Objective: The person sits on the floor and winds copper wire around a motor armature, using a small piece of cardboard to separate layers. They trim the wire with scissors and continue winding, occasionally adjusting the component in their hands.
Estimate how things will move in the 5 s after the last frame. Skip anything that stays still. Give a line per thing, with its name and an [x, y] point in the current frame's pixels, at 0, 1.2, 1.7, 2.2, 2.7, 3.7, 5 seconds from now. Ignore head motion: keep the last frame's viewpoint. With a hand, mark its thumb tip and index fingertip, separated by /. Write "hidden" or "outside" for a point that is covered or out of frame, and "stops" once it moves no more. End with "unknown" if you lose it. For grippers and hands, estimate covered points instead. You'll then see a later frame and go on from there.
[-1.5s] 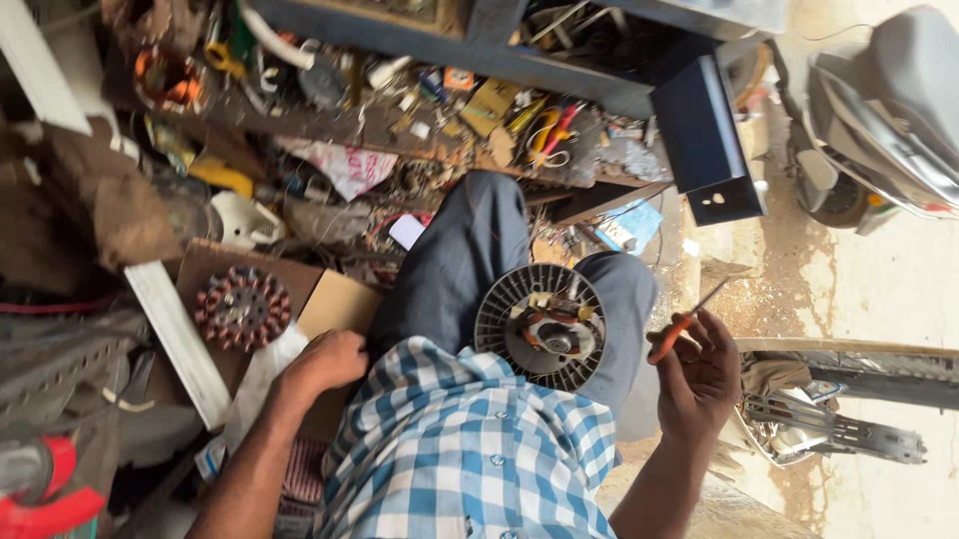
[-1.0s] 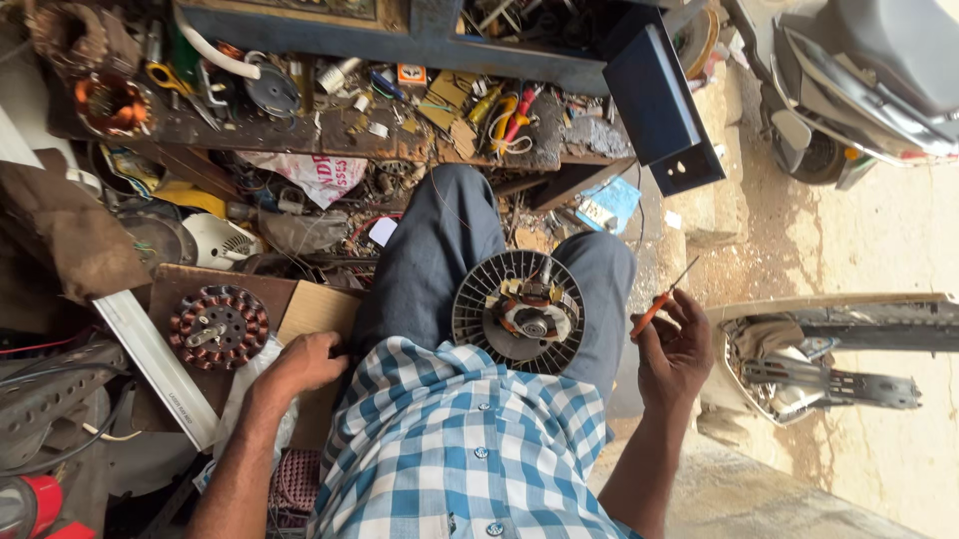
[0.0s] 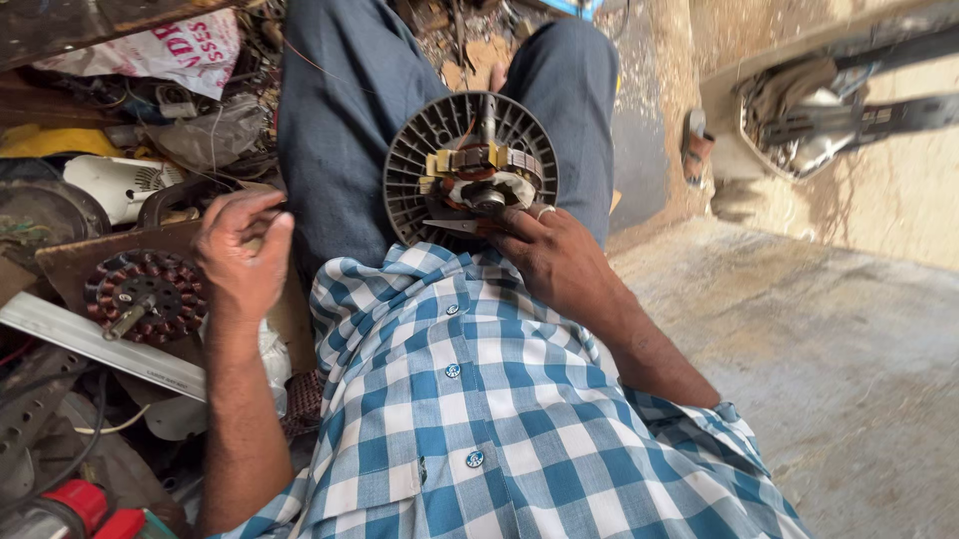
orange-handled scissors: [477, 228] [497, 234] [463, 238] [446, 229] [504, 228] [378, 258] [384, 247]
long yellow insulation sheet: hidden hidden hidden hidden outside [357, 153] [397, 156]
left hand: [291, 208]/[282, 185] [427, 114]/[423, 77] outside outside outside [285, 194]/[258, 169] [320, 191]/[305, 174]
right hand: [507, 252]/[491, 235] [563, 196]/[573, 181] [487, 282]/[474, 241] [464, 262]/[447, 230] [520, 247]/[500, 196] [419, 299]/[364, 237] [420, 290]/[373, 228]

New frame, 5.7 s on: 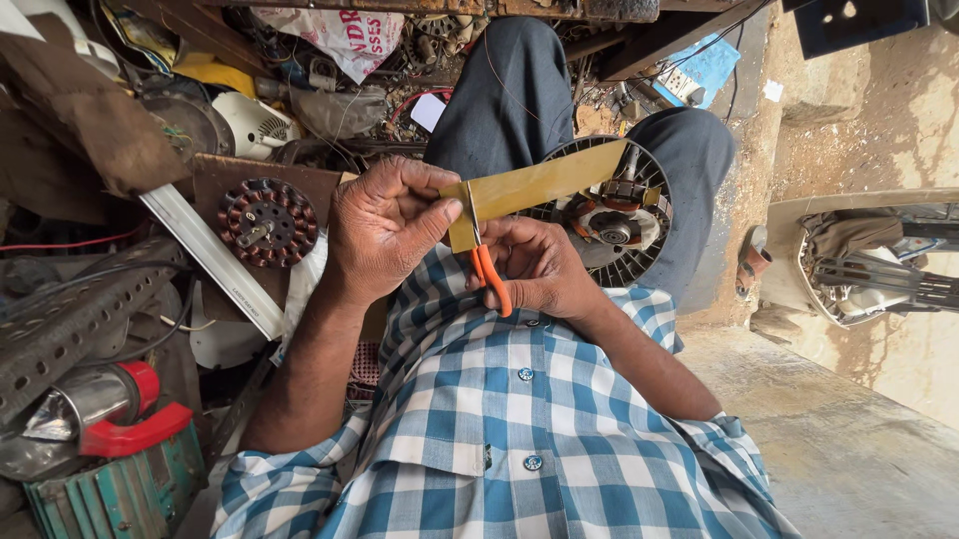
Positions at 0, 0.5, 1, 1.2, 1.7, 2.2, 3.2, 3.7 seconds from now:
orange-handled scissors: [482, 255] [482, 254] [476, 272] [460, 269] [488, 240] [498, 239] [503, 232] [491, 252]
long yellow insulation sheet: [535, 184] [537, 196] [546, 220] [511, 170] [522, 154] [534, 150] [541, 174] [533, 177]
small yellow insulation strip: hidden hidden [443, 211] [397, 175] [407, 172] [425, 170] [449, 186] hidden
left hand: [450, 206]/[448, 179] [452, 207]/[452, 178] [480, 216]/[487, 196] [431, 169]/[447, 158] [448, 160]/[444, 157] [468, 159]/[465, 160] [483, 184]/[483, 183] [488, 186]/[484, 188]
right hand: [488, 303]/[469, 234] [499, 289]/[482, 246] [483, 291]/[468, 245] [481, 308]/[457, 255] [498, 282]/[478, 222] [503, 281]/[488, 217] [506, 274]/[493, 218] [498, 280]/[480, 222]

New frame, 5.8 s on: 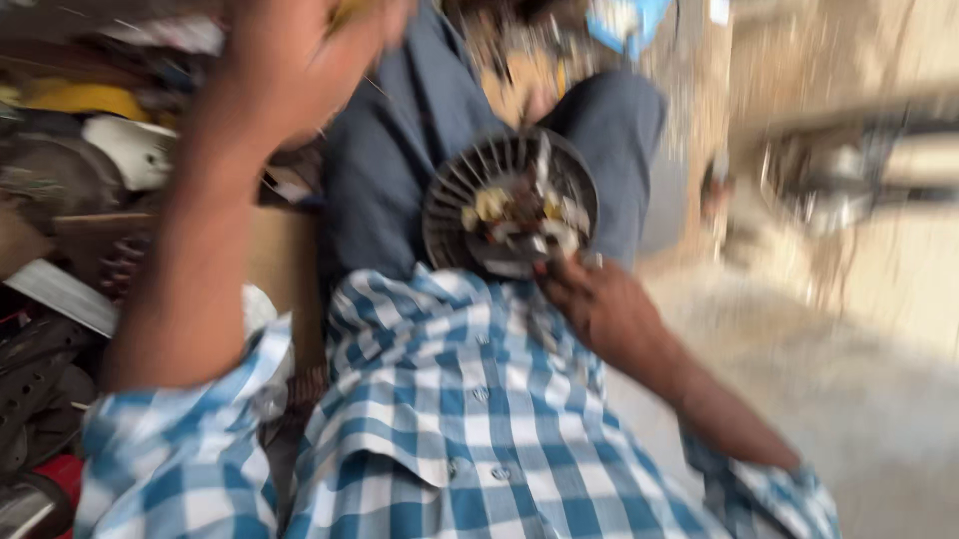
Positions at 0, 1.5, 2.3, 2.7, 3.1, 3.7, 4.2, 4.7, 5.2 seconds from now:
small yellow insulation strip: hidden [571, 251] [608, 247] [601, 236] [594, 226] [579, 217] [579, 214] hidden hidden
motor armature on round black housing: [518, 213] [518, 213] [520, 208] [521, 206] [527, 212] [523, 214] [529, 215] [533, 215] [529, 196]
right hand: [556, 293]/[539, 273] [540, 276]/[545, 261] [539, 267]/[554, 231] [534, 257]/[555, 223] [528, 246]/[539, 209] [536, 245]/[551, 217] [537, 246]/[551, 215] [527, 267]/[540, 235] [526, 276]/[536, 241]

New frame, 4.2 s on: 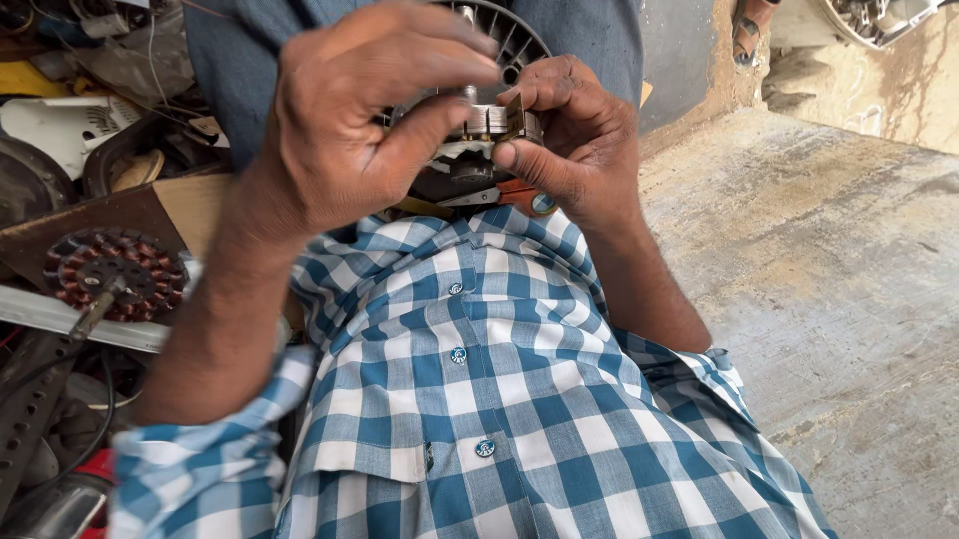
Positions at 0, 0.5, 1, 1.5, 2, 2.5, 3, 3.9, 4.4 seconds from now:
small yellow insulation strip: [517, 115] hidden hidden hidden hidden [522, 119] [519, 125] [534, 125] [534, 125]
small yellow insulation strip: [421, 208] [421, 208] [421, 208] [421, 208] [421, 208] [421, 208] [421, 208] [421, 208] [474, 234]
motor armature on round black housing: [477, 120] [482, 121] [471, 97] [470, 98] [450, 123] [465, 130] [472, 125] [462, 121] [471, 121]
left hand: [482, 101]/[491, 72] [514, 142]/[494, 142] [501, 161]/[490, 164] [494, 165]/[487, 168] [492, 183]/[470, 169] [495, 186]/[481, 65] [511, 157]/[517, 77] [400, 199]/[382, 162] [447, 233]/[446, 209]
right hand: [501, 156]/[512, 110] [494, 184]/[502, 139] [492, 196]/[497, 149] [491, 201]/[488, 148] [493, 191]/[482, 144] [497, 189]/[514, 131] [512, 181]/[525, 126] [544, 146]/[543, 128] [518, 220]/[523, 188]

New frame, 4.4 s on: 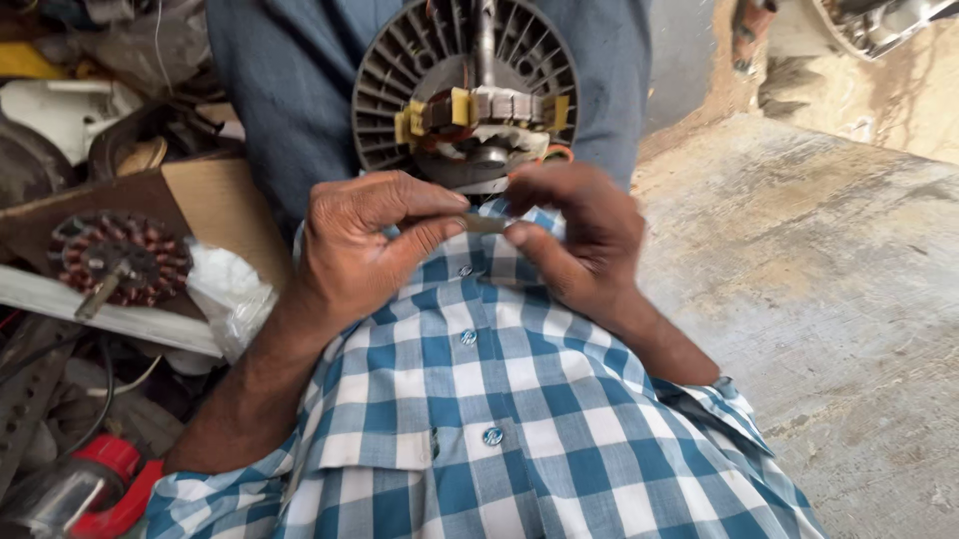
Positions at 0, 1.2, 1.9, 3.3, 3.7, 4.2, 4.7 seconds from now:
small yellow insulation strip: [484, 223] [480, 114] [470, 118] hidden hidden hidden [456, 106]
motor armature on round black housing: [482, 112] [479, 119] [485, 117] [473, 123] [489, 133] [473, 99] [468, 111]
left hand: [455, 223]/[455, 199] [486, 163]/[469, 118] [457, 107]/[447, 5] [458, 109]/[435, 114] [465, 125]/[434, 134] [478, 162]/[441, 166] [446, 143]/[430, 52]
right hand: [526, 211]/[532, 179] [504, 176]/[525, 131] [480, 147]/[500, 39] [463, 157]/[473, 70] [476, 164]/[475, 83] [489, 158]/[481, 71] [481, 170]/[490, 107]

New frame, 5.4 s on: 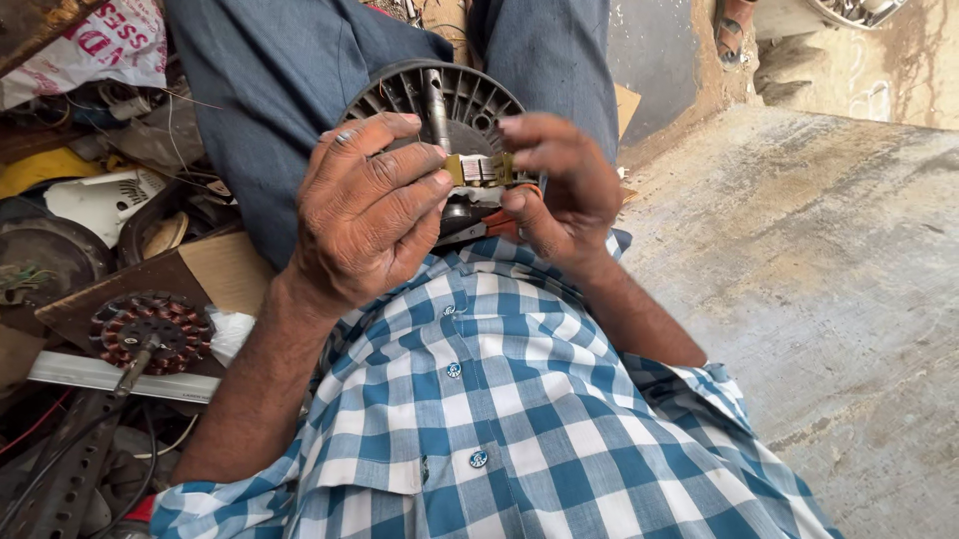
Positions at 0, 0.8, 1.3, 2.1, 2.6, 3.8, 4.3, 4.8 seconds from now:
small yellow insulation strip: [454, 171] [454, 166] [433, 173] stops
motor armature on round black housing: [454, 169] [446, 160] [449, 141] [461, 177] [466, 175] [443, 160] [444, 160] [441, 167]
thin copper wire: hidden hidden hidden [463, 148] [456, 52] [470, 77] [543, 155] [444, 206]
left hand: [447, 196]/[444, 182] [454, 189]/[458, 162] [427, 187]/[416, 142] [451, 211]/[432, 198] [445, 110]/[424, 112] [470, 98]/[468, 86] [472, 206]/[466, 181] [443, 102]/[439, 94]
right hand: [503, 193]/[513, 161] [493, 180]/[494, 157] [536, 154]/[535, 112] [475, 150]/[450, 150] [467, 57]/[481, 45] [472, 89]/[498, 91] [559, 172]/[571, 152] [446, 216]/[449, 195]

